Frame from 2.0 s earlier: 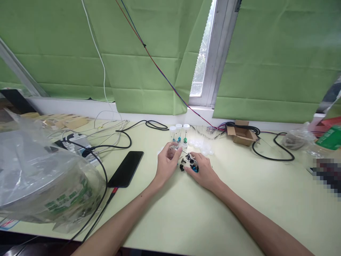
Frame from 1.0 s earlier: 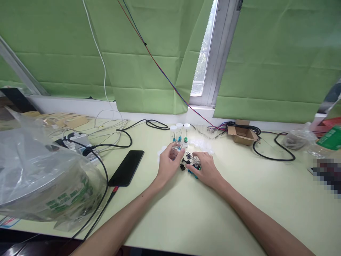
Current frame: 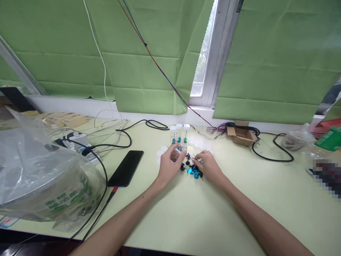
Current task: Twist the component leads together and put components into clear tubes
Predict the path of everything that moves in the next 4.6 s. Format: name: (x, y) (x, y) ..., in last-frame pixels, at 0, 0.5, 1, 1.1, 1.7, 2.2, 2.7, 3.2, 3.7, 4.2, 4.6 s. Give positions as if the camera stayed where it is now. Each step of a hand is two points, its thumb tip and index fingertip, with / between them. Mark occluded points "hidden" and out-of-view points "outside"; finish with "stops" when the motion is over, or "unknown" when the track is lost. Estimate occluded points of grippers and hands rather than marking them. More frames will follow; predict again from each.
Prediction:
clear tube with white cap: (177, 153) (177, 153) (180, 156) (181, 156) (185, 163) (185, 163) (184, 162) (173, 163) (163, 148) stops
left hand: (186, 151)/(184, 150) (187, 152)/(184, 150) (189, 155)/(186, 151) (189, 156)/(187, 151) (193, 165)/(193, 158) (193, 165)/(193, 158) (193, 163)/(193, 157) (177, 144)/(177, 146) (171, 142)/(167, 142) stops
right hand: (194, 160)/(194, 163) (194, 159)/(194, 163) (197, 152)/(197, 157) (199, 151)/(198, 155) (201, 156)/(198, 144) (199, 156)/(197, 148) (200, 155)/(197, 155) (195, 157)/(193, 156) (172, 181)/(168, 172) (170, 187)/(164, 180) (172, 185)/(164, 180)

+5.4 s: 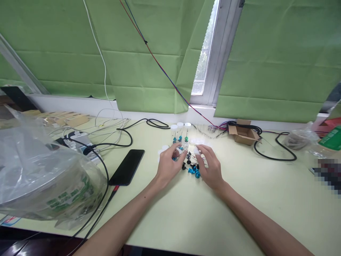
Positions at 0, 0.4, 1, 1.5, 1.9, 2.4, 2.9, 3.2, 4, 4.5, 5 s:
clear tube with white cap: (178, 153) (186, 157) (190, 160) (194, 161) (196, 164) (198, 167) (199, 167) (199, 166) (199, 163) (205, 164) (205, 162)
left hand: (187, 151)/(184, 147) (192, 159)/(191, 155) (193, 162)/(193, 156) (195, 167)/(196, 163) (196, 171)/(199, 166) (195, 174)/(194, 175) (196, 175)/(199, 171) (196, 174)/(198, 167) (199, 172)/(200, 162) (202, 172)/(202, 170) (200, 173)/(200, 167)
right hand: (198, 156)/(194, 148) (200, 156)/(196, 148) (196, 157)/(192, 151) (196, 158)/(196, 161) (200, 159)/(199, 168) (198, 161)/(201, 171) (199, 161)/(202, 172) (199, 159)/(201, 170) (199, 158)/(197, 161) (202, 156)/(204, 162) (205, 154)/(207, 162)

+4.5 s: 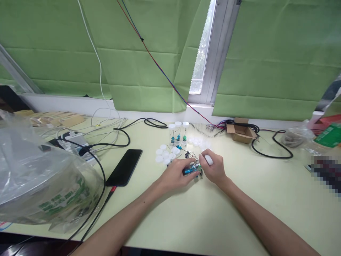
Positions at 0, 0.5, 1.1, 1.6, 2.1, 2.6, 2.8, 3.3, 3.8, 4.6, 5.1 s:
clear tube with white cap: (203, 163) (203, 161) (203, 161) (201, 157) (195, 152) (197, 138) (191, 135) (187, 135) (188, 135) (193, 129) (193, 129)
blue component with wire leads: (188, 171) (190, 172) (190, 172) (188, 169) (189, 165) (197, 144) (193, 142) (189, 142) stops
left hand: (199, 171)/(200, 169) (198, 172)/(198, 166) (198, 172)/(198, 170) (199, 166)/(198, 164) (197, 164)/(192, 154) (198, 171)/(198, 177) (199, 175)/(197, 184) (198, 177)/(195, 187) (198, 177)/(195, 187) (197, 175)/(191, 183) (192, 164)/(192, 168)
right hand: (200, 156)/(202, 161) (203, 153)/(205, 161) (202, 154)/(205, 162) (197, 153)/(198, 147) (196, 153)/(199, 141) (199, 137)/(201, 125) (192, 135)/(191, 126) (189, 135)/(188, 128) (192, 130)/(191, 123) (205, 137)/(202, 135) (203, 134)/(198, 131)

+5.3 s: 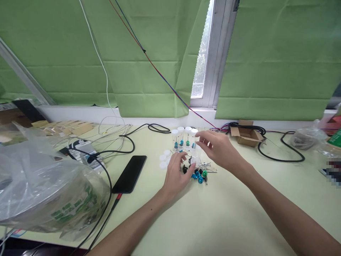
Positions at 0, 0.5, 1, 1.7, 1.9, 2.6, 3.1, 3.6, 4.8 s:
clear plastic tube: (191, 163) (187, 163) (183, 164) (183, 166) (183, 166) (185, 164) (185, 164) (185, 163) (180, 160)
left hand: (193, 164)/(189, 157) (193, 163)/(191, 158) (189, 164)/(187, 161) (190, 165)/(188, 162) (190, 165)/(189, 161) (194, 165)/(190, 160) (193, 164)/(191, 157) (193, 163)/(189, 157) (186, 160)/(183, 157)
right hand: (200, 142)/(195, 141) (196, 148)/(191, 147) (195, 150)/(190, 153) (198, 150)/(194, 156) (198, 150)/(195, 155) (198, 149)/(194, 154) (196, 147)/(194, 147) (198, 154)/(196, 156) (192, 160)/(188, 159)

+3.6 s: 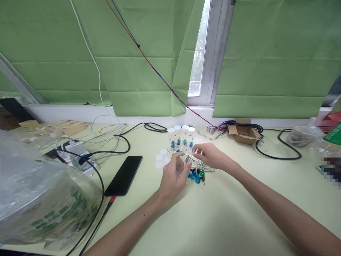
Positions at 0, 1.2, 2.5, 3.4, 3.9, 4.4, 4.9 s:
left hand: (189, 163)/(186, 156) (182, 160)/(180, 157) (183, 163)/(179, 160) (180, 165)/(178, 170) (190, 182)/(184, 187) (189, 178)/(190, 175) (192, 179)/(188, 182)
right hand: (195, 154)/(193, 155) (189, 159)/(185, 158) (193, 159)/(195, 163) (191, 177)/(191, 174) (194, 174)/(196, 176) (191, 173)/(197, 175) (190, 176)/(198, 179)

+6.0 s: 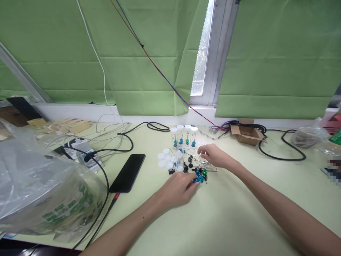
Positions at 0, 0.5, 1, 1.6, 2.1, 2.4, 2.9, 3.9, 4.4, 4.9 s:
blue component with wire leads: (196, 180) (196, 181) (195, 182) (196, 181) (196, 181) (196, 181) (195, 179) (191, 170) stops
left hand: (198, 182)/(193, 190) (198, 184)/(192, 191) (198, 185)/(191, 191) (198, 184)/(191, 191) (198, 184)/(191, 191) (198, 184)/(191, 190) (197, 182)/(191, 189) (195, 173)/(193, 177) stops
right hand: (203, 155)/(199, 157) (206, 159)/(204, 162) (206, 160)/(205, 163) (208, 158)/(208, 161) (208, 156)/(211, 159) (206, 156)/(210, 159) (201, 153)/(206, 156) (195, 153)/(204, 159) stops

